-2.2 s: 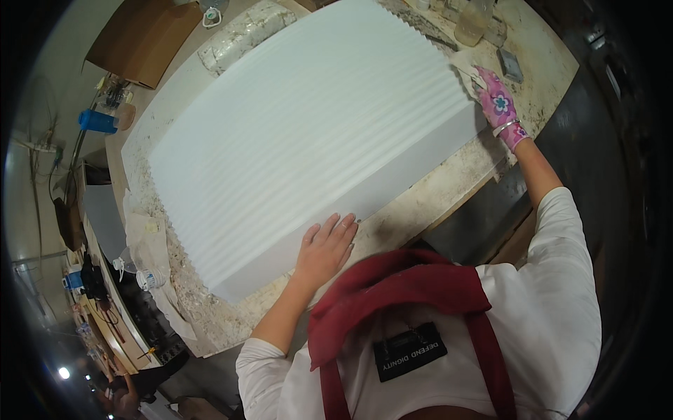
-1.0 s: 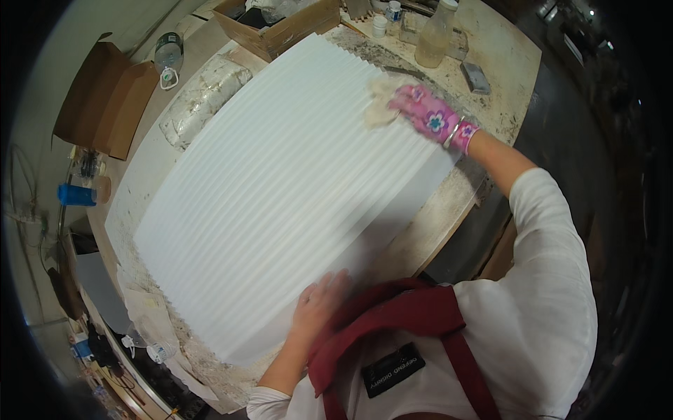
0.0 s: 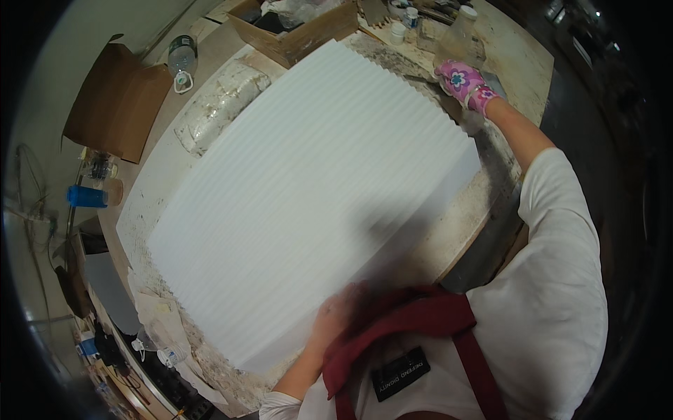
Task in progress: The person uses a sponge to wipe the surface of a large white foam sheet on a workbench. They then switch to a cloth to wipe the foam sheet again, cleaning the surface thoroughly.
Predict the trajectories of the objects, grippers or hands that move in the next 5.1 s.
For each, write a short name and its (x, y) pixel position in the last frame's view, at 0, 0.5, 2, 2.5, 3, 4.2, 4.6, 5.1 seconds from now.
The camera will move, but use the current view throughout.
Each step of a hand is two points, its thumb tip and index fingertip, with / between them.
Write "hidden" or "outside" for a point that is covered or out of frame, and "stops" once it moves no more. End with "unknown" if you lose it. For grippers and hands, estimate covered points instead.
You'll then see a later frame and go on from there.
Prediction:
beige wiping cloth: (440, 69) (371, 90) (377, 75) (339, 175) (353, 167) (283, 307) (274, 301) (325, 271)
left hand: (345, 305)/(362, 287) (350, 308)/(366, 290) (371, 288)/(373, 277) (348, 269)/(346, 248) (351, 149)/(340, 152) (288, 324)/(265, 316) (293, 308)/(263, 294) (323, 298)/(319, 272)
right hand: (426, 77)/(420, 68) (403, 97)/(387, 88) (377, 166)/(360, 149) (435, 176)/(427, 125) (423, 210)/(412, 151) (433, 195)/(414, 149) (437, 194)/(422, 142) (434, 200)/(421, 144)

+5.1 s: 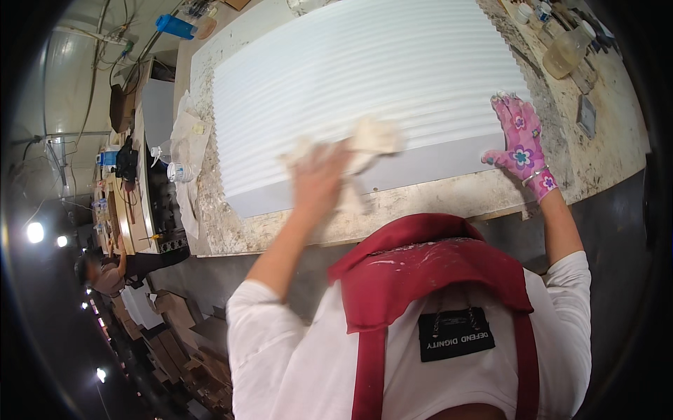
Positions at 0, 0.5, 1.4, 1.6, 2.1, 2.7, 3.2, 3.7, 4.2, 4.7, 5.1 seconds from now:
beige wiping cloth: (352, 152) (364, 141) (216, 182) (285, 156) (407, 113) (231, 156) (240, 174) (236, 189) (342, 83) (333, 86) (210, 136)
white ribbed sheet of stacked slats: (363, 94) (363, 94) (363, 94) (363, 94) (363, 94) (363, 94) (363, 94) (357, 106) stops
left hand: (337, 177)/(347, 149) (355, 145)/(356, 138) (223, 179)/(216, 176) (297, 181)/(285, 159) (419, 115)/(415, 96) (239, 155)/(237, 152) (238, 155)/(229, 147) (235, 183)/(229, 178) (361, 92)/(354, 78) (348, 92)/(345, 86) (227, 134)/(221, 132)
right hand: (482, 157)/(496, 101) (439, 164)/(439, 102) (448, 160)/(448, 100) (450, 161)/(450, 102) (448, 156)/(455, 97) (463, 114)/(467, 71) unknown

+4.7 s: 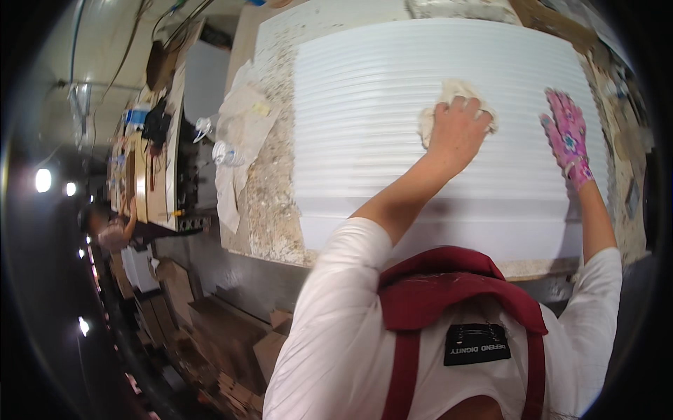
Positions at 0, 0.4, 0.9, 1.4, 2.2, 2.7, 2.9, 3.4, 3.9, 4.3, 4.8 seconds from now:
beige wiping cloth: (455, 112) (292, 122) (291, 104) (347, 79) (306, 66) (342, 59) (295, 36) (278, 52) (299, 61) (383, 37) (431, 68)
left hand: (467, 124)/(466, 116) (314, 126)/(305, 120) (317, 111)/(314, 103) (351, 105)/(343, 90) (306, 84)/(297, 71) (362, 62)/(351, 54) (312, 35)/(305, 34) (284, 52)/(283, 49) (300, 64)/(299, 62) (386, 39)/(379, 28) (399, 70)/(388, 36)
right hand: (546, 117)/(550, 92) (548, 119)/(551, 94) (545, 119)/(550, 95) (550, 122)/(553, 96) (544, 104)/(543, 79) unknown

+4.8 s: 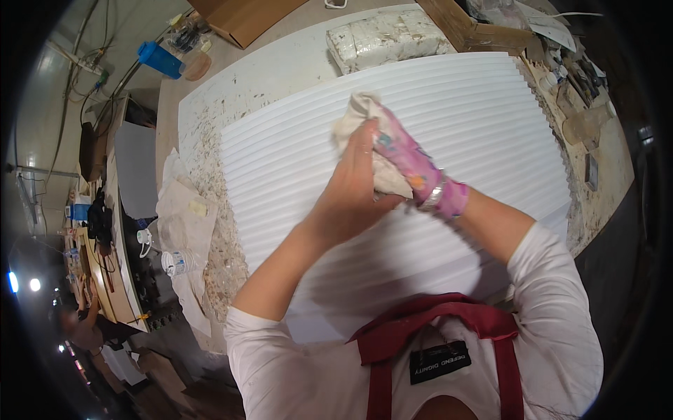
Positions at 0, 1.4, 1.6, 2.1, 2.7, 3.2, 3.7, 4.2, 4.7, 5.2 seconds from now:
beige wiping cloth: (370, 142) (453, 155) (489, 107) (489, 63) (517, 61) (510, 58) (510, 53) (532, 84) (559, 258) (558, 236)
left hand: (336, 154)/(316, 114) (293, 105)/(280, 95) (291, 105)/(283, 95) (285, 108)/(281, 96) (278, 111)/(275, 100) (280, 110)/(277, 99) (279, 111)/(275, 101) (279, 109)/(272, 98) (218, 297)/(215, 289) (280, 319)/(266, 311)
right hand: (377, 128)/(368, 99) (476, 148)/(471, 140) (473, 97)/(471, 94) (502, 73)/(498, 60) (506, 57)/(504, 51) (507, 64)/(507, 59) (494, 52)/(495, 45) (546, 83)/(545, 70) (563, 248)/(562, 233) (559, 224)/(557, 215)

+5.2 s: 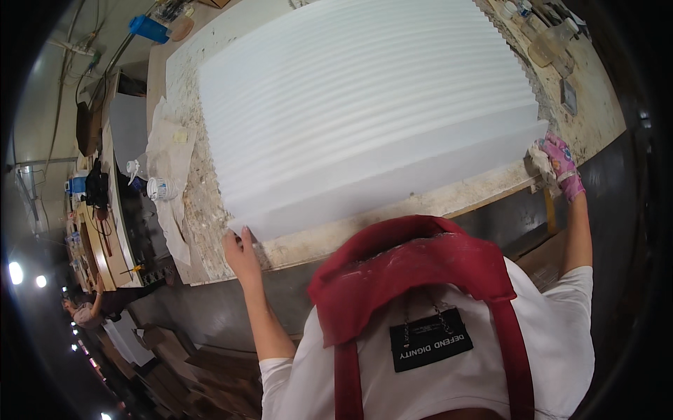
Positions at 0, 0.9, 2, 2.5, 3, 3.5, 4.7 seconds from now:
beige wiping cloth: (540, 161) (447, 108) (355, 152) (290, 160) (373, 109) (359, 92) (290, 97)
white ribbed sheet of stacked slats: (368, 110) (365, 89) stops
left hand: (248, 229)/(237, 224) (342, 197)/(315, 152) (325, 153)/(321, 136) (323, 161)/(314, 139) (430, 121)/(428, 95) (392, 99)/(392, 85) (290, 98)/(287, 81)
right hand: (539, 147)/(536, 139) (487, 119)/(484, 99) (400, 142)/(387, 97) (447, 150)/(436, 101) (443, 145)/(437, 93) (441, 144)/(438, 90) (443, 149)/(441, 92)

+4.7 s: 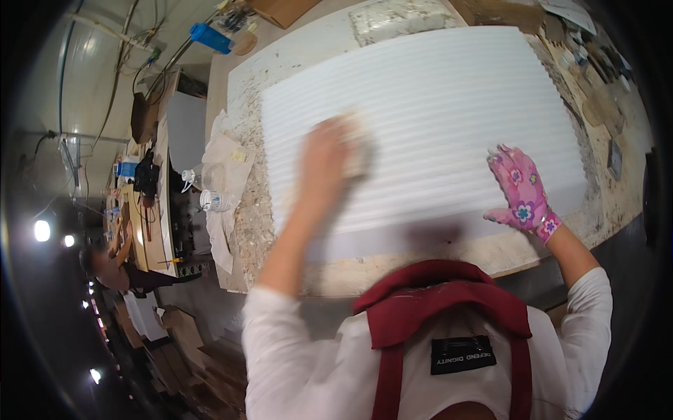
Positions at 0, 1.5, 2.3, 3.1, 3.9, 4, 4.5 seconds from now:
beige wiping cloth: (350, 147) (546, 88) (551, 132) (596, 132) stops
white ribbed sheet of stacked slats: (415, 136) (415, 136) (415, 136) (445, 139) (444, 145) (441, 142) (426, 151)
left hand: (350, 149)/(349, 131) (415, 234)/(406, 181) (421, 235)/(417, 186) (365, 45)/(349, 47) (400, 83)/(388, 88) (387, 86)/(377, 85) (232, 204)/(234, 193)
right hand: (486, 216)/(493, 158) (536, 109)/(534, 100) (543, 146)/(543, 130) (504, 255)/(494, 256) (469, 234)/(463, 227) (474, 232)/(467, 225) (554, 201)/(552, 193)

